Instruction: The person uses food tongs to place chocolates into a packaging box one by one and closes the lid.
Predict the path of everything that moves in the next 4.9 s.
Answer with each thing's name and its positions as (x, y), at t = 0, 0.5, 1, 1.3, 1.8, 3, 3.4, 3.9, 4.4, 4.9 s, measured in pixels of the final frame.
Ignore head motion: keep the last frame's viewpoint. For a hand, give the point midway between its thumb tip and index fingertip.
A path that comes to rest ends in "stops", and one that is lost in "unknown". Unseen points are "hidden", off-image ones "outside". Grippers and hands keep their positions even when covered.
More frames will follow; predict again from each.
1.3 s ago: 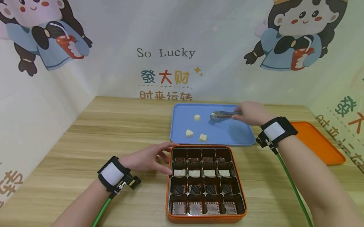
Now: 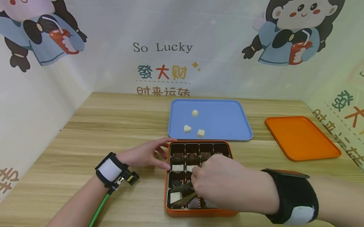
metal food tongs: (189, 192) (187, 192) (185, 192) (209, 146) (219, 126) (229, 139) (225, 174) (211, 193) (198, 203) (198, 203)
square white chocolate: (201, 132) (201, 132) (201, 132) (201, 132) (201, 132) (205, 140) (198, 177) (194, 198) (192, 201) (193, 201)
right hand: (198, 181) (178, 186) (190, 179) (208, 146) (218, 128) (225, 138) (222, 170) (217, 187) (200, 187) (203, 188)

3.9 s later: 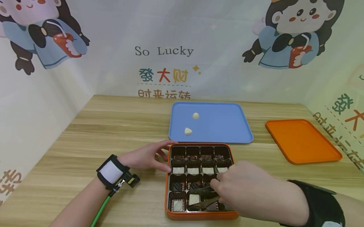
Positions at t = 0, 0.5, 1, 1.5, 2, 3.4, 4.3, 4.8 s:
metal food tongs: (212, 195) (198, 205) (199, 205) (217, 172) (211, 125) (206, 124) (242, 175) (233, 192)
triangular white chocolate: (188, 131) (188, 131) (188, 131) (188, 131) (188, 131) (190, 128) (217, 180) (213, 199)
right hand: (217, 190) (201, 189) (204, 190) (212, 166) (209, 127) (205, 125) (239, 168) (232, 186)

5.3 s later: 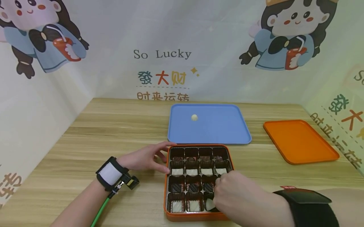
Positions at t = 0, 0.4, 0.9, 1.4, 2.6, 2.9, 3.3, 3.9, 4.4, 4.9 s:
metal food tongs: (214, 207) (213, 207) (229, 187) (223, 130) (206, 114) (207, 114) (220, 120) (248, 162) (254, 190) (239, 196)
round white chocolate: (195, 117) (195, 117) (195, 117) (195, 117) (194, 116) (194, 115) (201, 121) (222, 167) (230, 197) (228, 202)
right hand: (222, 191) (220, 189) (225, 180) (216, 130) (204, 117) (204, 116) (215, 120) (246, 159) (251, 183) (243, 186)

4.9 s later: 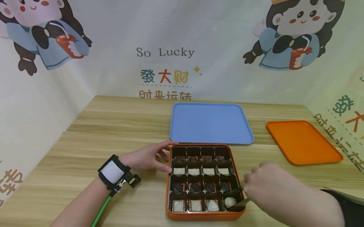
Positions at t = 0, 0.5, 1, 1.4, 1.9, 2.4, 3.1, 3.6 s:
metal food tongs: (242, 197) (236, 203) (245, 193) (257, 176) (251, 140) (250, 132) (247, 135) (247, 136)
right hand: (246, 186) (239, 186) (247, 188) (249, 172) (244, 143) (244, 136) (241, 139) (240, 138)

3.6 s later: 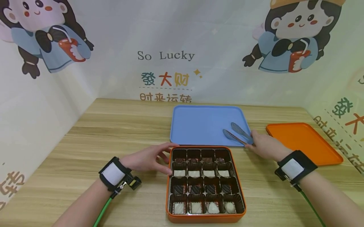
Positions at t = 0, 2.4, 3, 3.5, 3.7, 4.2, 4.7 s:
orange box lid: (304, 143) hidden (242, 148) (227, 157) (224, 157) (228, 161) (219, 138)
left hand: (172, 155) (172, 147) (188, 145) (190, 148) (189, 148) (186, 151) (179, 135)

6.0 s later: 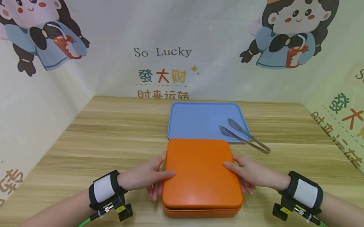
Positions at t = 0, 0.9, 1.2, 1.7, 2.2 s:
left hand: (171, 158) (167, 174) (167, 172) (174, 142) (174, 142)
right hand: (217, 163) (223, 175) (223, 174) (214, 142) (212, 145)

